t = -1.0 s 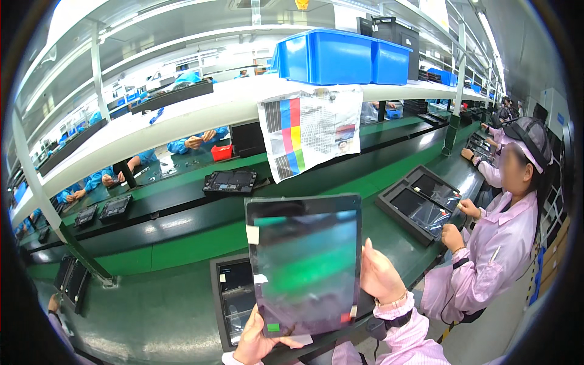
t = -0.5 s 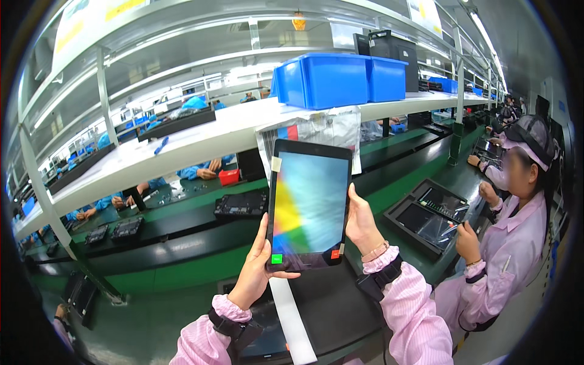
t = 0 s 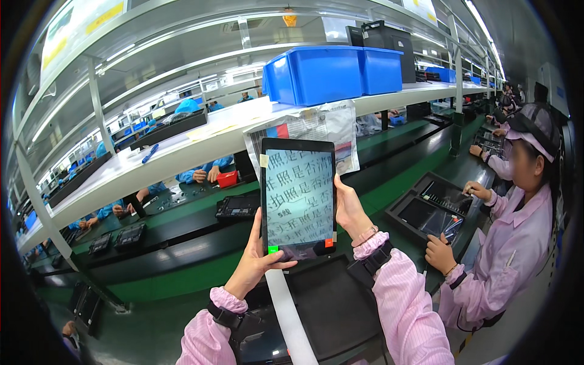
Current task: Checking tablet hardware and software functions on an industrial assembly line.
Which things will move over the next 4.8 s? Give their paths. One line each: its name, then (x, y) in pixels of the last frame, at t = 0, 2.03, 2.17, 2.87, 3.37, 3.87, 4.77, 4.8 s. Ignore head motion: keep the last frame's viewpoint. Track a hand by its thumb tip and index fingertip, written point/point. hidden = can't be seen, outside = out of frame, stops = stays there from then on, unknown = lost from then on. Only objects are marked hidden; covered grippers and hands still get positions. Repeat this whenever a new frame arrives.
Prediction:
black tablet: (298, 199) (309, 281) (312, 279) (304, 277) stops
left hand: (284, 257)/(261, 211) (295, 343)/(278, 317) (298, 343)/(280, 318) (294, 341)/(278, 326) (292, 340)/(280, 322) (292, 339)/(280, 320) (288, 336)/(279, 322) (288, 336)/(279, 323)
right hand: (336, 176)/(320, 176) (392, 259)/(383, 286) (396, 258)/(380, 276) (385, 254)/(358, 263) (381, 250)/(356, 256) (376, 246)/(349, 251) stops

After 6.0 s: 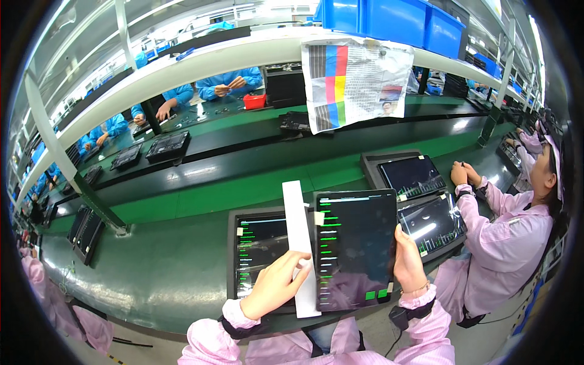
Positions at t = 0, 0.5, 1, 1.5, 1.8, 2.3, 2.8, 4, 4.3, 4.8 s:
black tablet: (355, 250) (345, 242) (344, 238) (344, 238) (344, 238) (344, 238) (344, 238) (344, 238) (283, 221) (251, 176)
black tablet: (261, 253) (261, 253) (261, 253) (261, 253) (261, 253) (261, 253) (261, 253) (261, 253) (219, 232) (197, 188)
black foam tray: (306, 257) (306, 257) (306, 257) (306, 257) (306, 257) (306, 257) (306, 257) (306, 257) (248, 231) (224, 184)
white foam strip: (300, 248) (301, 246) (360, 234) (379, 242) (377, 240) (379, 243) (379, 243) (358, 241) (325, 230) (340, 253)
left hand: (310, 272)/(308, 257) (321, 283)/(316, 274) (353, 282)/(355, 269) (320, 309)/(328, 295) (318, 308)/(326, 293) (328, 313)/(326, 296) (330, 318)/(323, 299) (310, 311)/(290, 293) (268, 288)/(247, 269) (235, 217)/(218, 211)
right hand: (398, 229)/(385, 226) (376, 215)/(364, 223) (357, 268)/(360, 245) (384, 257)/(395, 237) (382, 257)/(394, 238) (385, 259)/(395, 242) (385, 258)/(395, 261) (364, 253)/(372, 262) (331, 239)/(327, 244) (346, 264)/(341, 263)

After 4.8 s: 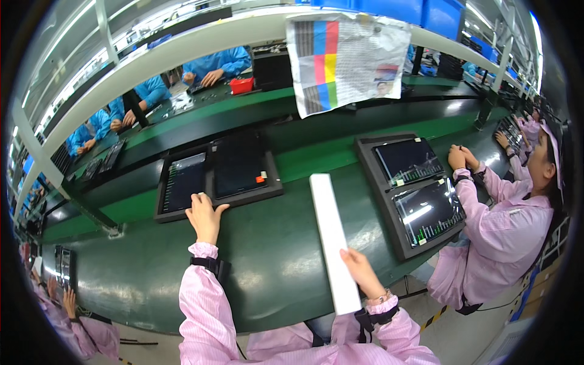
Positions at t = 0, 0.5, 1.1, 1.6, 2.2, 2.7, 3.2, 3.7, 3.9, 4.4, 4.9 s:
black tablet: (239, 166) (171, 177) stops
black tablet: (183, 182) (133, 193) stops
black foam tray: (212, 175) (148, 188) stops
white foam strip: (335, 244) (302, 262) (312, 269) (264, 269) (210, 274) stops
black foam tray: (412, 189) (412, 189) (414, 190) (364, 229) (302, 246) (311, 249) (307, 252) (300, 255) stops
black tablet: (428, 213) (428, 213) (425, 215) (349, 254) (270, 269) (278, 264) (271, 266) (265, 268) (265, 268) (265, 269) (265, 263)
black tablet: (407, 162) (407, 162) (410, 164) (385, 205) (341, 220) (349, 236) (346, 244) (343, 255) stops
left hand: (225, 209)/(207, 204) (242, 227)/(233, 214) (319, 313)/(323, 295) (286, 309)/(276, 294) (241, 315)/(233, 295) (233, 278)/(223, 256) (240, 273)/(227, 255) (230, 277)/(217, 263) (230, 280)/(217, 271) (220, 285)/(208, 279) (222, 286)/(212, 276)
right hand: (342, 254)/(336, 253) (323, 267)/(323, 257) (384, 260)/(397, 242) (289, 274)/(285, 271) (222, 207)/(219, 205) (360, 178)/(347, 167) (366, 182)/(354, 174) (332, 246)/(331, 229) (331, 248)/(331, 230) (298, 273)/(301, 260) (288, 267)/(299, 270)

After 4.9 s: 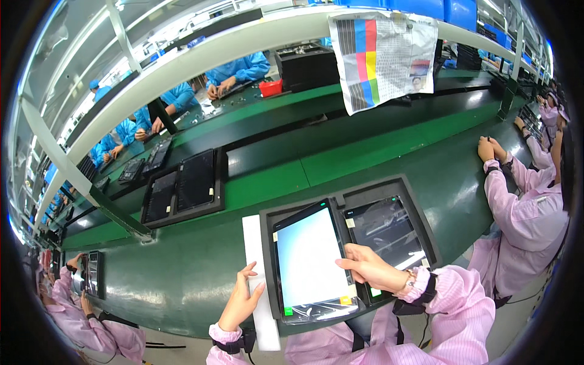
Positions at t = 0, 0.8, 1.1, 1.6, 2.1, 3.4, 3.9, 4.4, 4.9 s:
black tablet: (313, 262) (380, 237) (370, 240) (401, 122) (379, 105) (396, 172) (396, 216) (405, 220) (407, 204)
left hand: (266, 288)/(255, 278) (300, 277)/(328, 270) (300, 277)/(330, 271) (339, 187)/(327, 147) (354, 160)/(330, 111) (370, 190)/(357, 162) (363, 228)/(357, 205) (367, 241)/(357, 223) (364, 282)/(343, 268)
right hand: (337, 264)/(348, 267) (467, 183)/(472, 158) (425, 221)/(411, 215) (456, 119)/(429, 112) (416, 93)/(394, 90) (440, 152)/(417, 153) (450, 196)/(430, 199) (458, 202)/(444, 213) (468, 197)/(447, 207)

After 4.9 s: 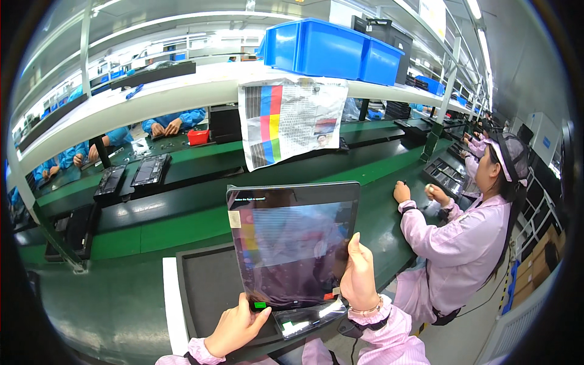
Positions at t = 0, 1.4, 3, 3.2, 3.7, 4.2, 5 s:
white foam strip: (174, 308) (174, 308) (176, 312) (178, 317) (166, 286) (246, 278) (248, 282)
black tablet: (294, 246) (299, 237) (220, 287) (215, 288) (209, 286) (209, 286) (205, 289)
black tablet: (308, 315) (308, 315) (308, 315) (308, 315) (308, 315) (308, 315) (293, 286)
left hand: (272, 316)/(251, 305) (267, 309)/(251, 296) (197, 326)/(180, 304) (184, 358)/(167, 333) (194, 339)/(181, 311) (264, 315)/(260, 291) (200, 318)/(178, 299)
right hand: (358, 237)/(337, 248) (366, 228)/(344, 237) (251, 265)/(238, 271) (241, 266)/(228, 275) (272, 273)/(262, 269) (333, 287)/(326, 282) (339, 277)/(336, 270)

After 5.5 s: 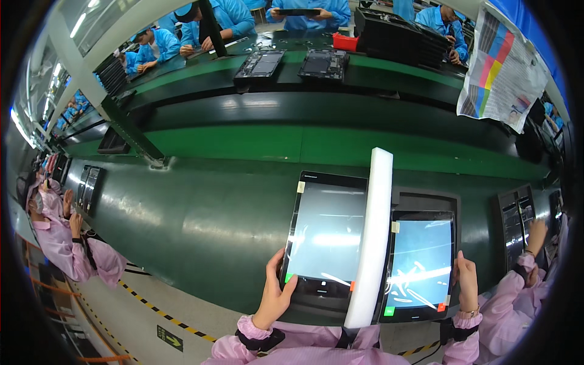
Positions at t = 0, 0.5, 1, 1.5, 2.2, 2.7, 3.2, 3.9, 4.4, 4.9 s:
white foam strip: (372, 239) (372, 239) (369, 235) (367, 235) (428, 238) (436, 273) (433, 272) (427, 270) (416, 274) (407, 280)
black tablet: (327, 235) (329, 229) (327, 231) (332, 233) (356, 257) (373, 279) (376, 285) (366, 282) (354, 287) (347, 289)
left hand: (296, 279)/(282, 255) (280, 240)/(285, 238) (292, 205)/(294, 216) (299, 204)/(306, 199) (284, 240)/(291, 217) (303, 263)/(310, 238) (312, 266)/(323, 246) (306, 267)/(316, 248) (300, 269)/(310, 252) (296, 274)/(306, 259)
right hand: (461, 254)/(455, 276) (451, 257)/(455, 269) (370, 256)/(390, 221) (363, 251)/(389, 215) (399, 296)/(456, 251) (403, 325)/(456, 291) (403, 321)/(455, 286) (398, 318)/(447, 285) (390, 320)/(433, 288) (380, 323)/(422, 291)

